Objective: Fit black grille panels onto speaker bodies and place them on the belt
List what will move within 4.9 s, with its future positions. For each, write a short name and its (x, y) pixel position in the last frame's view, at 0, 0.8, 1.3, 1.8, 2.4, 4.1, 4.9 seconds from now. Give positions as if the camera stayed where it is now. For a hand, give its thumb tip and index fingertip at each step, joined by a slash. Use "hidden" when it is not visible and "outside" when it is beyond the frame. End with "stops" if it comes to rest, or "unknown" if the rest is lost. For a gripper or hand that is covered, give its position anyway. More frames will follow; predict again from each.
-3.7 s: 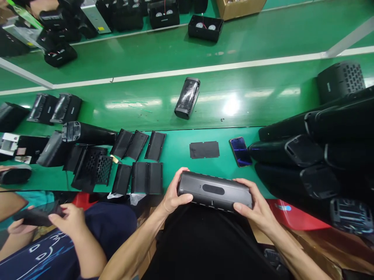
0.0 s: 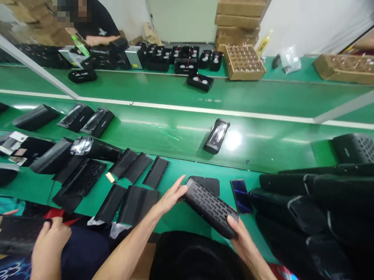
black speaker with perforated grille: (212, 207) (251, 139) (284, 145) stops
black perforated grille panel: (156, 172) (156, 172) (194, 184) (211, 224) (211, 223) (210, 216) (184, 181)
left hand: (184, 186)/(183, 178) (155, 167)/(154, 169) (183, 180)/(180, 186) (185, 214)/(183, 212) (187, 217)/(183, 215) (188, 206)/(185, 214) (176, 188)/(183, 168)
right hand: (229, 213)/(222, 203) (249, 146)/(246, 147) (208, 190)/(204, 187) (235, 223)/(225, 216) (231, 224)/(228, 224) (231, 209)/(225, 217) (241, 154)/(235, 157)

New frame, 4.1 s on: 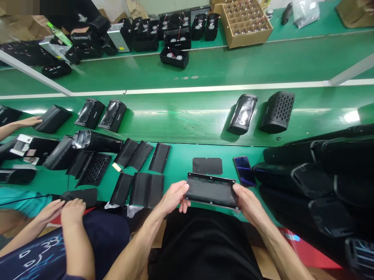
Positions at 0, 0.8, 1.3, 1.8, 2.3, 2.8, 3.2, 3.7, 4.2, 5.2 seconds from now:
black speaker body: (243, 114) (243, 114) (232, 110) (207, 151) (197, 176) (196, 178) (218, 198) (214, 212) (219, 191) (216, 212)
black perforated grille panel: (212, 191) (185, 163) (172, 164) (183, 165) (194, 194) (184, 184) hidden hidden hidden (216, 225)
left hand: (190, 184)/(188, 192) (176, 169)/(183, 150) (153, 162)/(176, 152) (174, 159)/(193, 154) (184, 177)/(201, 165) (184, 171)/(193, 168) (185, 188)/(183, 166) (193, 201)/(190, 186) (186, 190)/(190, 170) (195, 191)/(195, 188)
right hand: (232, 184)/(228, 191) (242, 129)/(236, 135) (228, 113)/(239, 110) (210, 159)/(218, 139) (205, 188)/(213, 156) (206, 196)/(218, 162) (233, 215)/(239, 188) (241, 219)/(235, 195) (225, 212)/(227, 171) (236, 204)/(233, 198)

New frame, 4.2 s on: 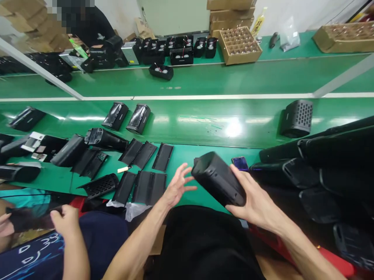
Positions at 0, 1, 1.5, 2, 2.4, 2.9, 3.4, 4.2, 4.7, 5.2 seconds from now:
black speaker body: (219, 180) (217, 200) (213, 199) (213, 192) (209, 165) (235, 111) (244, 108) stops
black perforated grille panel: hidden (218, 203) (213, 193) (213, 183) (207, 158) (236, 106) (250, 103) stops
black perforated grille panel: (162, 156) (162, 156) (162, 156) (162, 156) (162, 156) (162, 156) (184, 160) (207, 187) (209, 190) (210, 192)
thin black mesh liner: hidden hidden hidden hidden hidden hidden (183, 157) (207, 186) (209, 188) (210, 190)
left hand: (189, 179)/(191, 165) (196, 185)/(196, 184) unknown
right hand: (224, 202)/(225, 164) (234, 196)/(232, 193) (230, 193)/(230, 193) (230, 192)/(226, 194) (227, 165)/(225, 167) (238, 114)/(240, 117) (196, 161)/(198, 157) (224, 181)/(219, 180) (224, 181)/(222, 182) (225, 181)/(222, 181)

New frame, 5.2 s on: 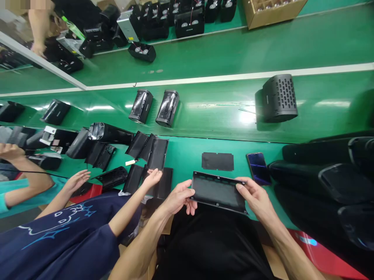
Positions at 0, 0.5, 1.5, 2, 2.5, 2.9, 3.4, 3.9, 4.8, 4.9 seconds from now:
left hand: (196, 190)/(196, 189) (199, 193)/(197, 184) (196, 191)/(196, 185) (197, 190)/(197, 186) (197, 189)/(194, 188) (198, 190)/(197, 186) (197, 185)/(197, 188) stops

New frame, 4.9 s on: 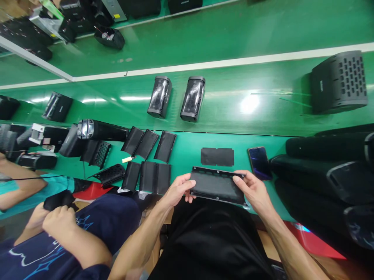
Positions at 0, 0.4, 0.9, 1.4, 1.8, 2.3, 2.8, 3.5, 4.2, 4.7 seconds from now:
black perforated grille panel: (218, 186) (219, 184) (218, 165) (191, 156) stops
thin black mesh liner: (216, 185) (214, 184) (170, 175) (155, 194) (158, 204) (182, 197) (185, 194) (183, 194) (182, 199) hidden
left hand: (197, 183)/(195, 184) (193, 178)/(194, 185) (164, 179)/(167, 177) (147, 200)/(149, 203) (152, 207)/(157, 212) (165, 194)/(174, 198) (164, 192)/(174, 194) (162, 193)/(172, 195) (166, 203)/(171, 203) unknown
right hand: (234, 176)/(233, 175) (238, 174)/(233, 175) (231, 164)/(231, 163) (196, 170)/(204, 163) (190, 182)/(190, 173) (189, 186)/(189, 186) (193, 181)/(195, 181) (192, 180)/(194, 181) (190, 186)/(193, 186) (211, 172)/(213, 169)

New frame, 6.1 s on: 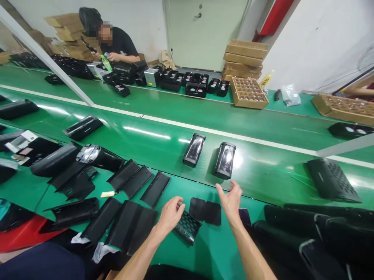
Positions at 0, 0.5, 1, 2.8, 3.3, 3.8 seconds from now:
black perforated grille panel: (187, 226) (187, 226) (187, 226) (187, 226) (182, 221) (181, 193)
black speaker body: (225, 160) (228, 159) (245, 171) hidden hidden hidden
left hand: (182, 205)/(183, 202) (199, 167)/(187, 155) (197, 157)/(185, 146) (189, 188)/(188, 181) (140, 216)/(141, 213) (151, 191)/(150, 193)
right hand: (216, 185)/(227, 182) (215, 171)/(234, 169) (239, 187)/(259, 178) (250, 279)/(245, 275) (194, 213)/(193, 214) (190, 196)/(191, 198)

